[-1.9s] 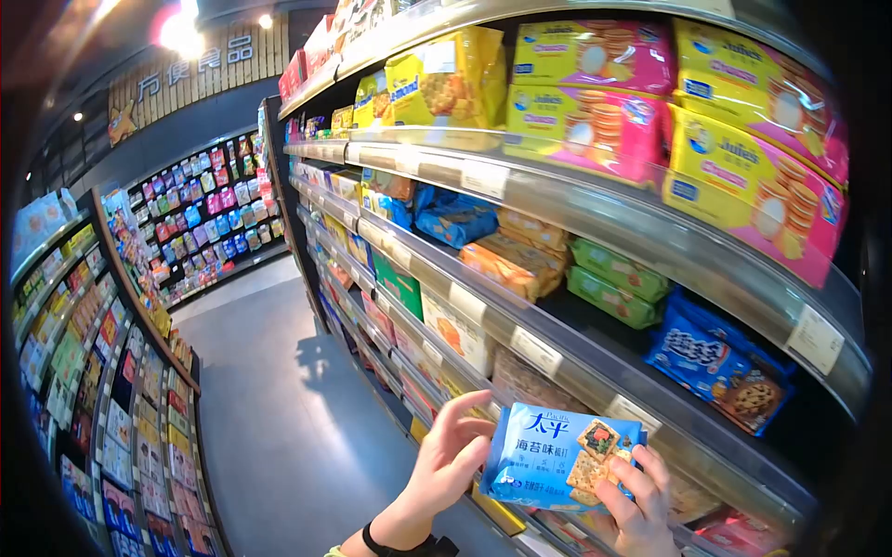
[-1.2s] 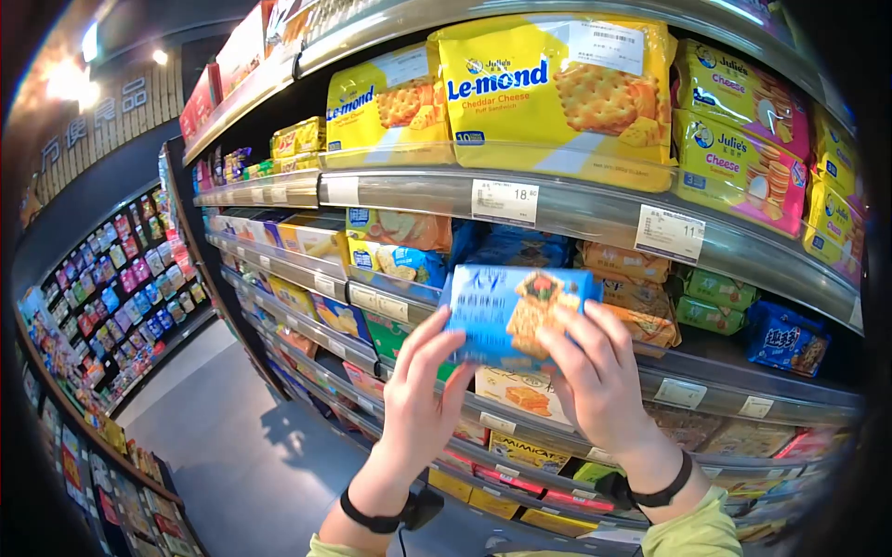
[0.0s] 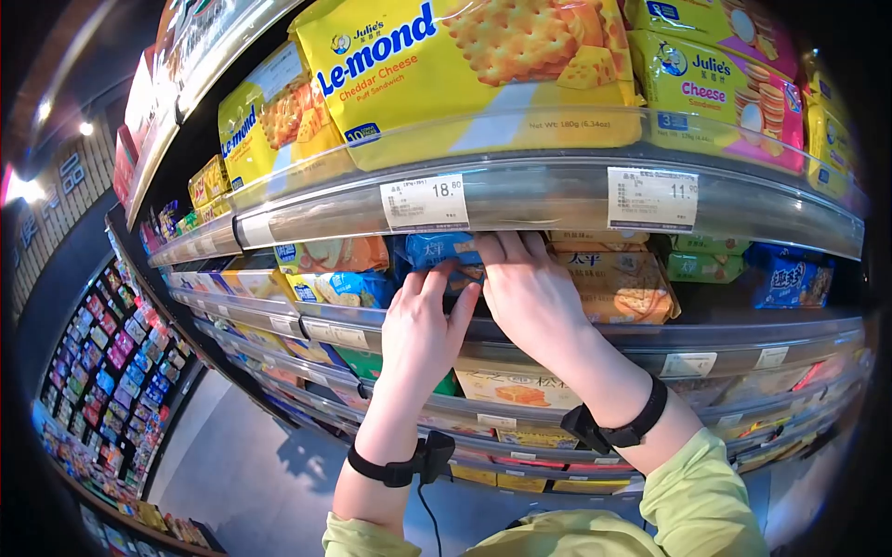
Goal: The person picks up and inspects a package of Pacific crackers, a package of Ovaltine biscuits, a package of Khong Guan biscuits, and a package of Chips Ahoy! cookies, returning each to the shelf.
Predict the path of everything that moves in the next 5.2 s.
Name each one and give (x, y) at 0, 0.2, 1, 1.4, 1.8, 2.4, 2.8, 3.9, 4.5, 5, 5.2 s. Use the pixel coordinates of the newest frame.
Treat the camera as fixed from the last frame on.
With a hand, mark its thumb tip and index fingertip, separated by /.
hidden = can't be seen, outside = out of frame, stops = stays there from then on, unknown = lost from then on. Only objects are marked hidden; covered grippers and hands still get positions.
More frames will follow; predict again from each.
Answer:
light blue Pacific cracker pack: (449, 255) (454, 258) (632, 306) hidden hidden hidden hidden hidden hidden hidden hidden
left hand: (471, 290)/(452, 266) (468, 308)/(449, 279) (703, 520)/(701, 517) unknown
right hand: (491, 279)/(486, 239) (498, 312)/(496, 274) (766, 523)/(774, 513) unknown

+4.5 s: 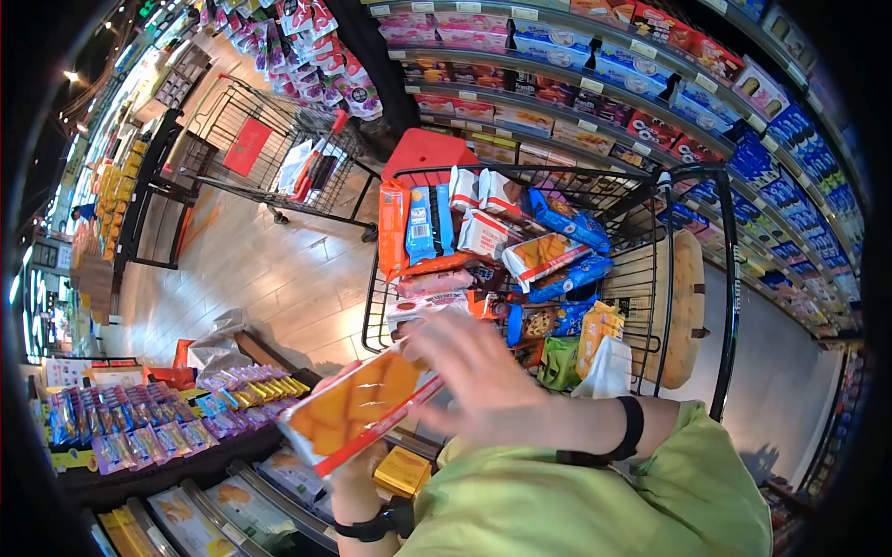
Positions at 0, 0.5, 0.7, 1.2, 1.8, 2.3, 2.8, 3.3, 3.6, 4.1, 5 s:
Khong Guan butter coconut biscuit pack: (365, 404) (368, 408) (364, 435) outside outside outside outside outside outside outside outside
left hand: (363, 437)/(334, 377) (337, 486)/(310, 418) (329, 513)/(314, 456) outside outside outside outside outside outside outside outside
right hand: (419, 422)/(411, 338) (442, 362)/(435, 309) (432, 386)/(423, 335) outside/(376, 536) outside outside outside outside outside outside outside

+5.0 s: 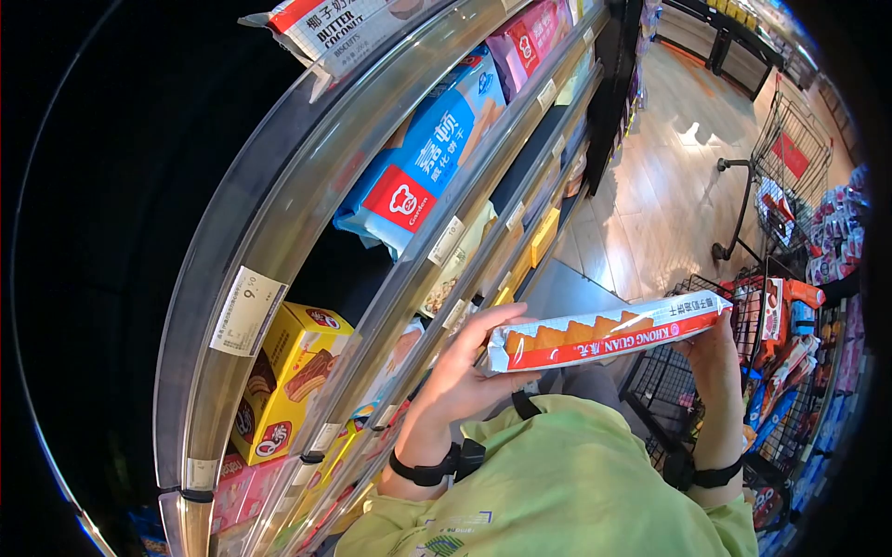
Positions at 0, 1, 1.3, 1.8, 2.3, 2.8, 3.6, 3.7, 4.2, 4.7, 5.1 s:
Khong Guan butter coconut biscuit pack: (608, 333) (586, 358) (597, 371) (497, 392) (576, 506) outside outside outside outside (315, 541) (350, 379)
left hand: (537, 377)/(525, 313) (508, 398)/(502, 345) (510, 459)/(543, 355) (590, 452)/(591, 391) (613, 531)/(605, 454) outside outside outside outside outside/(284, 545) (285, 501)/(292, 439)
right hand: (727, 310)/(691, 297) (714, 333)/(679, 303) (678, 321)/(669, 277) (671, 462)/(705, 334) (676, 523)/(681, 477) outside outside outside outside (385, 541)/(349, 497) (531, 222)/(453, 207)

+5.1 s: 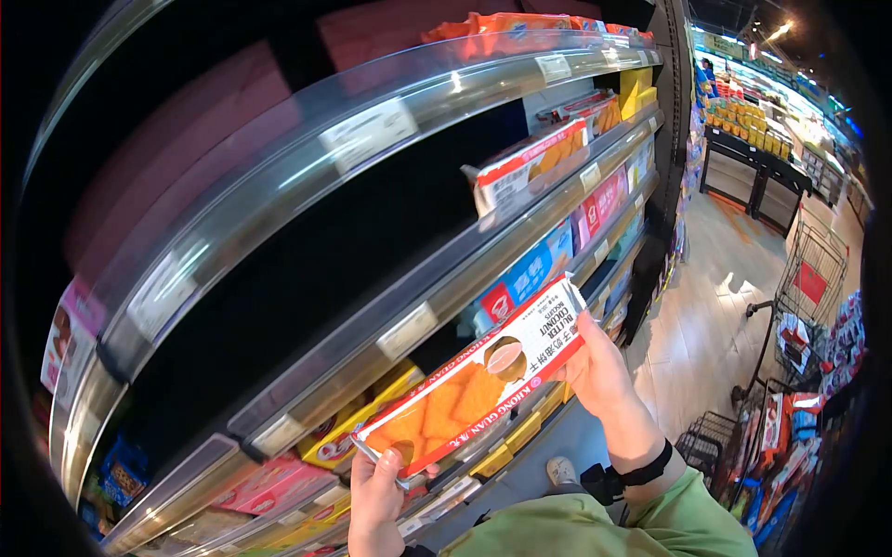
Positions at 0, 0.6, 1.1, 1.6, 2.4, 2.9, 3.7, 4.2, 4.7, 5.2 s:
Khong Guan butter coconut biscuit pack: (474, 380) (597, 260) (593, 292) (559, 176) (513, 154) (517, 167) (534, 164) stops
left hand: (390, 453)/(400, 423) (603, 325)/(538, 250) (582, 313)/(575, 264) (557, 213)/(510, 194) (474, 163)/(453, 174) (488, 190)/(438, 159) (491, 230)/(457, 202) (578, 319)/(581, 310) (665, 393)/(667, 389) (719, 410)/(721, 408)
right hand: (583, 313)/(547, 305) (631, 264)/(611, 233) (627, 281)/(609, 228) (623, 156)/(615, 139) (565, 126)/(564, 126) (568, 137)/(571, 119) (640, 173)/(640, 161) (730, 310)/(727, 299) (756, 471)/(762, 459) unknown

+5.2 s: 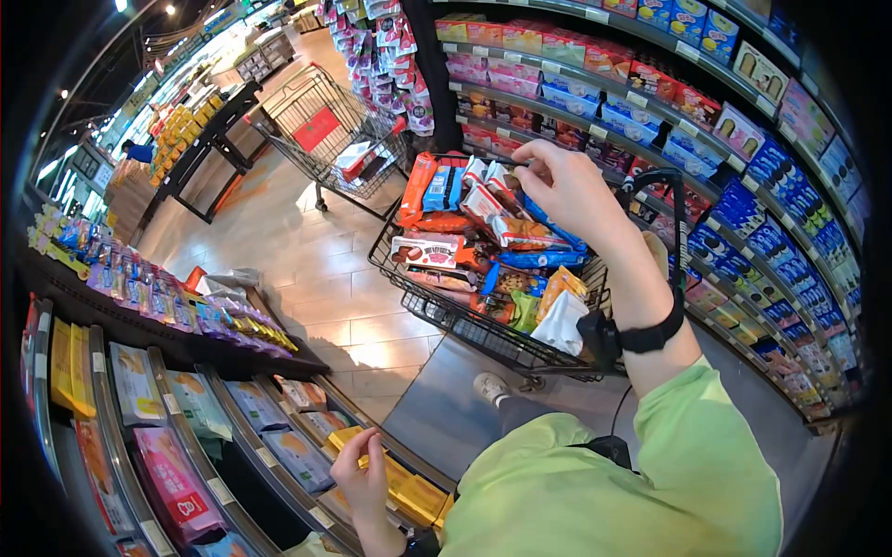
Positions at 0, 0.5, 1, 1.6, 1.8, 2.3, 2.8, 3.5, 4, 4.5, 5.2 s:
blue Chips Ahoy! cookie pack: (541, 258) (531, 249) (541, 242) (368, 349) (336, 404) (303, 529) outside outside outside outside outside
left hand: (374, 440)/(371, 434) (379, 343)/(376, 337) (400, 313)/(398, 304) (319, 360)/(364, 351) (299, 422)/(298, 406) (297, 553)/(281, 546) outside outside outside outside outside
right hand: (520, 180)/(519, 166) (527, 262)/(533, 253) (514, 253)/(526, 257) (430, 319)/(427, 315) (407, 369)/(390, 371) (373, 509)/(305, 472) (365, 524)/(387, 550) (352, 548)/outside outside outside outside

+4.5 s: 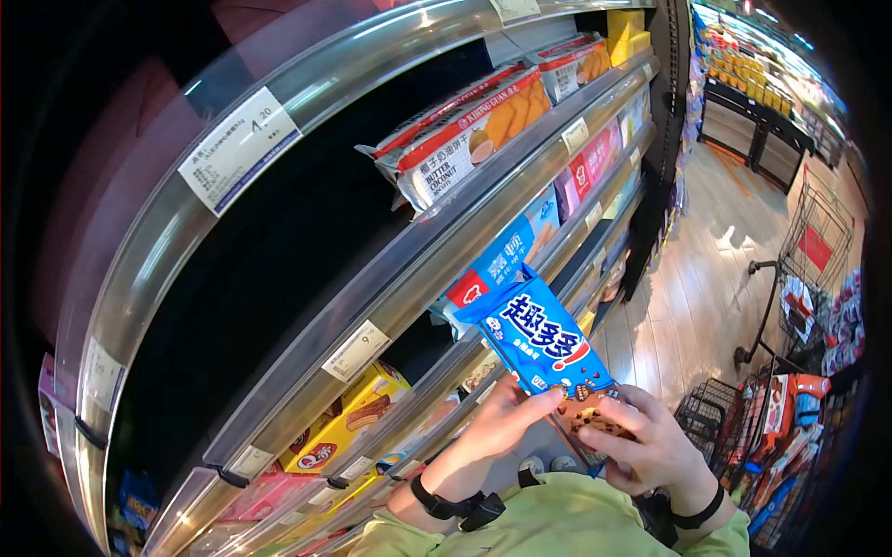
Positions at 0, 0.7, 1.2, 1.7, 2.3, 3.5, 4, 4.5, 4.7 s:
blue Chips Ahoy! cookie pack: (555, 355) (527, 424) (373, 526) outside outside (137, 529) stops
left hand: (555, 394)/(561, 360) (486, 458)/(451, 414) outside/(294, 530) outside outside (137, 541)/(121, 521) (139, 543)/(117, 513) (142, 544)/(125, 524) (143, 544)/(125, 525)
right hand: (610, 453)/(588, 435) (595, 426)/(590, 385) (456, 496)/(440, 472) outside/(218, 544) outside/(159, 547) (136, 518)/(127, 496) (122, 478)/(117, 460) (122, 489)/(117, 471) (121, 486)/(116, 469)

